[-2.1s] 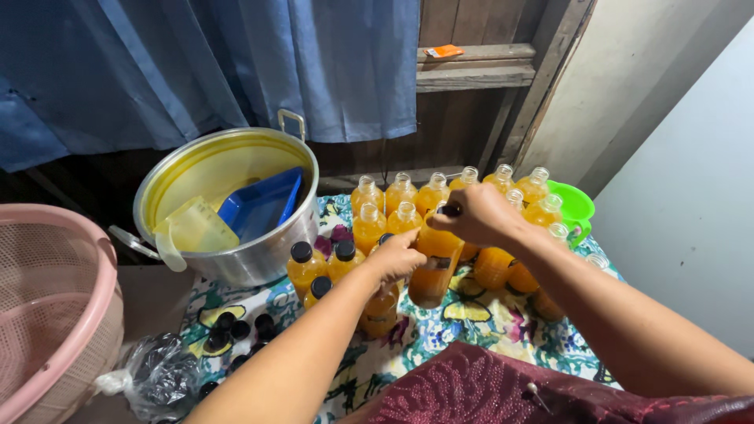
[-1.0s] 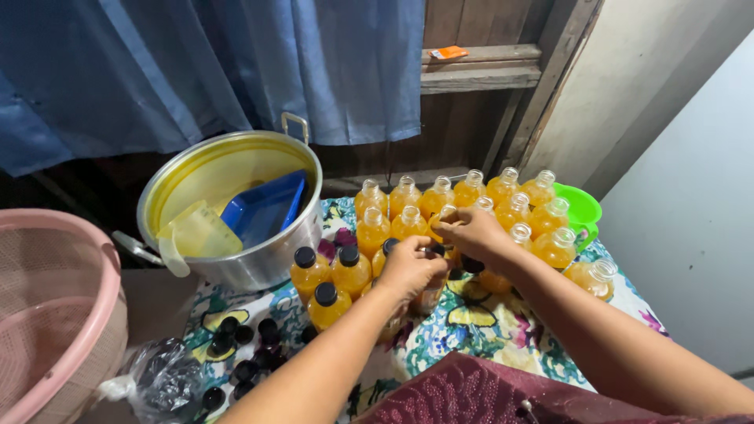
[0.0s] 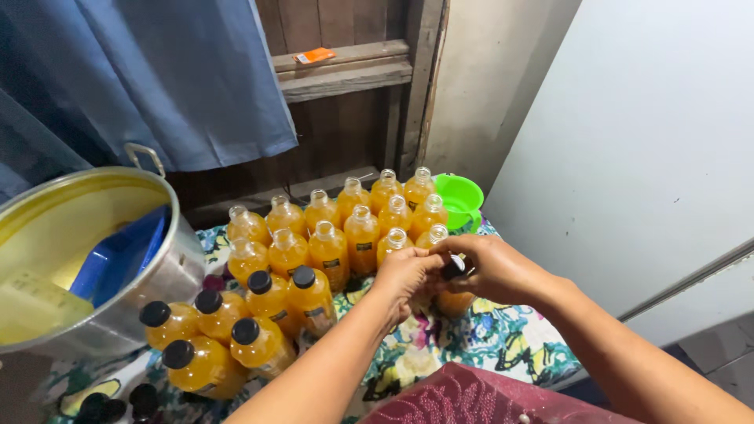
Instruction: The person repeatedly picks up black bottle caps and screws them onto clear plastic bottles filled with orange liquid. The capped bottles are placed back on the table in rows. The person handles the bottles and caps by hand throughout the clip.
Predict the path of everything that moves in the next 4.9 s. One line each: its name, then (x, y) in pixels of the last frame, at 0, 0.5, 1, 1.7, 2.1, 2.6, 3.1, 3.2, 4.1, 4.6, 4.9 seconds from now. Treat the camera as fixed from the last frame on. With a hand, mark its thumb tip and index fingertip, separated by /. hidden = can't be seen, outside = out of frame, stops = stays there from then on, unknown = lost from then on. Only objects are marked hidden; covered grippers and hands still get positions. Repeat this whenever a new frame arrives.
clear bottle of orange liquid: (455, 297) (456, 285) (455, 292) (422, 282) (412, 313) (433, 336) (434, 333) (434, 332) (437, 332) (451, 337) (449, 329)
black bottle cap: (455, 267) (469, 254) (464, 264) (439, 239) (409, 233) (421, 244) (426, 239) (426, 238) (436, 239) (461, 250) (454, 239)
left hand: (442, 257)/(439, 256) (432, 276)/(428, 274) (422, 292)/(418, 287) (455, 310)/(412, 259) (437, 331)/(418, 279) (450, 354)/(452, 317) (448, 352)/(452, 311) (449, 351)/(449, 308) (458, 355)/(453, 306) (471, 367)/(470, 310) (469, 362)/(468, 306)
right hand: (449, 285)/(432, 250) (461, 265)/(462, 247) (456, 275)/(460, 258) (424, 255)/(422, 227) (402, 257)/(386, 222) (429, 250)/(397, 233) (421, 252)/(402, 230) (427, 248)/(404, 227) (437, 248)/(422, 226) (489, 244)/(443, 232) (479, 233)/(453, 222)

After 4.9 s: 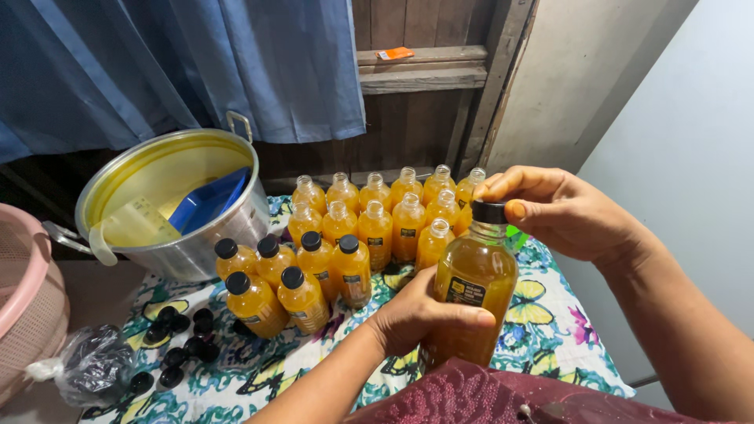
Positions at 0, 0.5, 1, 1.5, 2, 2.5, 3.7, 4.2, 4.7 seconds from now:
clear bottle of orange liquid: (471, 292) (469, 294) (465, 292) (469, 294) (471, 300) (470, 295) (450, 288) (431, 292) (363, 302)
black bottle cap: (490, 211) (489, 214) (492, 204) (490, 216) (487, 223) (487, 222) (462, 207) (438, 222) (364, 268)
left hand: (483, 317)/(494, 279) (482, 318)/(493, 279) (478, 310)/(489, 278) (480, 316)/(492, 286) (486, 318)/(495, 289) (484, 312)/(494, 278) (461, 293)/(472, 270) (451, 314)/(449, 268) (352, 335)/(339, 290)
right hand: (514, 207)/(492, 196) (515, 214)/(495, 199) (518, 213)/(482, 192) (516, 219)/(477, 202) (487, 223)/(461, 209) (481, 216)/(468, 206) (458, 214)/(436, 195) (433, 250)/(416, 219) (362, 290)/(346, 264)

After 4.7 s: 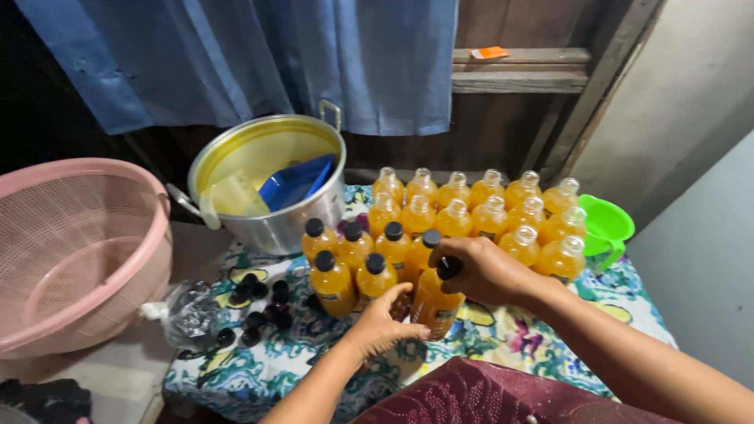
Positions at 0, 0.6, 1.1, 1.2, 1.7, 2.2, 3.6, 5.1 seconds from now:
clear bottle of orange liquid: (437, 302) (413, 302) stops
clear bottle of orange liquid: (517, 250) (517, 250) (517, 250) (517, 250) (517, 250) (517, 250) (501, 295) (500, 297)
black bottle cap: (449, 267) (415, 274) hidden hidden hidden (415, 276) stops
black bottle cap: hidden (241, 333) (241, 328) (241, 329) (319, 292) (441, 233) (529, 262) (524, 265)
left hand: (427, 332)/(414, 286) (348, 329)/(339, 310) (266, 358)/(260, 346) (265, 360)/(257, 346) (324, 279)/(328, 281) (434, 242)/(437, 239) (517, 299)/(492, 265) (520, 303)/(495, 265)
right hand: (447, 289)/(434, 262) (410, 292)/(398, 267) (356, 254)/(359, 234) (348, 256)/(351, 237) (337, 269)/(340, 238) (446, 250)/(447, 231) (515, 279)/(503, 255) (512, 281)/(508, 261)

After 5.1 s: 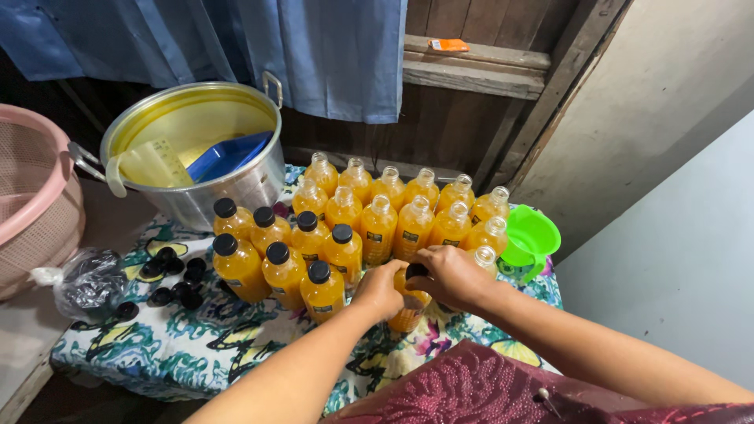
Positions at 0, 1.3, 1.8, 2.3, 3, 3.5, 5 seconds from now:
clear bottle of orange liquid: (408, 300) (406, 304) (407, 302) (406, 303) (403, 303) (380, 283) (379, 269)
black bottle cap: (416, 272) (414, 278) (412, 271) (413, 269) (409, 276) (390, 254) (384, 246)
left hand: (422, 308)/(407, 268) (421, 308)/(405, 270) (421, 308)/(403, 263) (419, 306)/(403, 266) (410, 306)/(395, 265) (337, 278)/(330, 231) (240, 259)/(239, 245)
right hand: (412, 286)/(413, 266) (414, 286)/(400, 272) (403, 285)/(418, 266) (404, 287)/(422, 268) (411, 289)/(408, 264) (386, 270)/(391, 250) (254, 244)/(251, 236)

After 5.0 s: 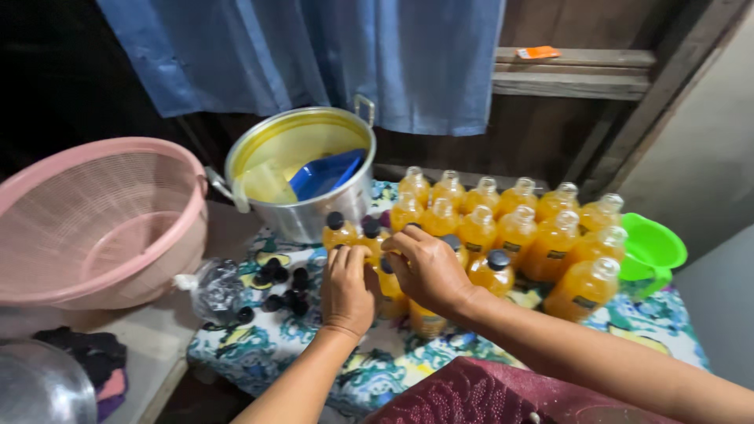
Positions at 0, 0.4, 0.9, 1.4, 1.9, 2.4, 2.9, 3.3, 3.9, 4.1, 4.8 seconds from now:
clear bottle of orange liquid: (582, 290) (582, 290) (582, 290) (582, 290) (582, 290) (582, 290) (582, 290) (582, 290) (578, 293) (577, 291) (555, 309)
black bottle cap: hidden hidden hidden hidden hidden hidden hidden (405, 271) (624, 257) (611, 259) (585, 279)
left hand: (369, 271)/(369, 257) (305, 300)/(309, 293) (317, 332)/(320, 328) (322, 329)/(330, 327) (322, 301)/(326, 297) (317, 339)/(322, 333) (327, 322)/(335, 320) (390, 273)/(402, 273) (574, 289)/(568, 265) (594, 304)/(581, 278) (567, 315)/(553, 280)
right hand: (391, 257)/(388, 250) (319, 288)/(321, 285) (324, 328)/(325, 323) (314, 322)/(316, 317) (322, 316)/(325, 313) (334, 331)/(336, 325) (311, 313)/(317, 294) (385, 286)/(394, 266) (612, 263)/(611, 247) (605, 261)/(600, 246) (577, 290)/(579, 273)

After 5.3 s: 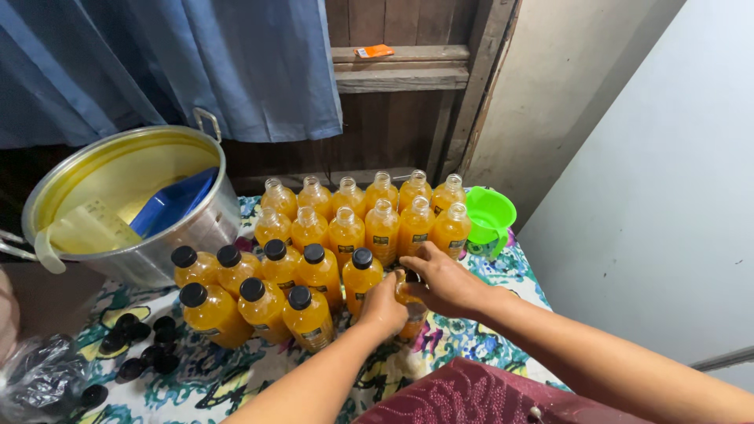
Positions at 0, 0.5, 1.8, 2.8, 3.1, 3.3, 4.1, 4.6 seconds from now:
clear bottle of orange liquid: (362, 279) (362, 279) (362, 279) (359, 271) (368, 266) stops
clear bottle of orange liquid: (410, 306) (413, 309) (411, 309) (364, 324) (353, 324) (354, 324) (345, 320) (345, 320)
black bottle cap: (412, 276) (415, 283) (415, 284) (369, 295) (351, 298) (352, 299) (332, 298) (317, 298)
left hand: (424, 309)/(399, 270) (427, 314)/(407, 277) (425, 312)/(404, 274) (363, 269)/(358, 253) (365, 271)/(366, 254) (360, 266)/(369, 240) (277, 269)/(278, 263) (157, 318)/(153, 308)
right hand: (411, 292)/(401, 262) (415, 289)/(407, 277) (416, 294)/(408, 276) (370, 313)/(359, 284) (353, 316)/(347, 290) (357, 317)/(346, 290) (296, 299)/(282, 275) (155, 335)/(138, 304)

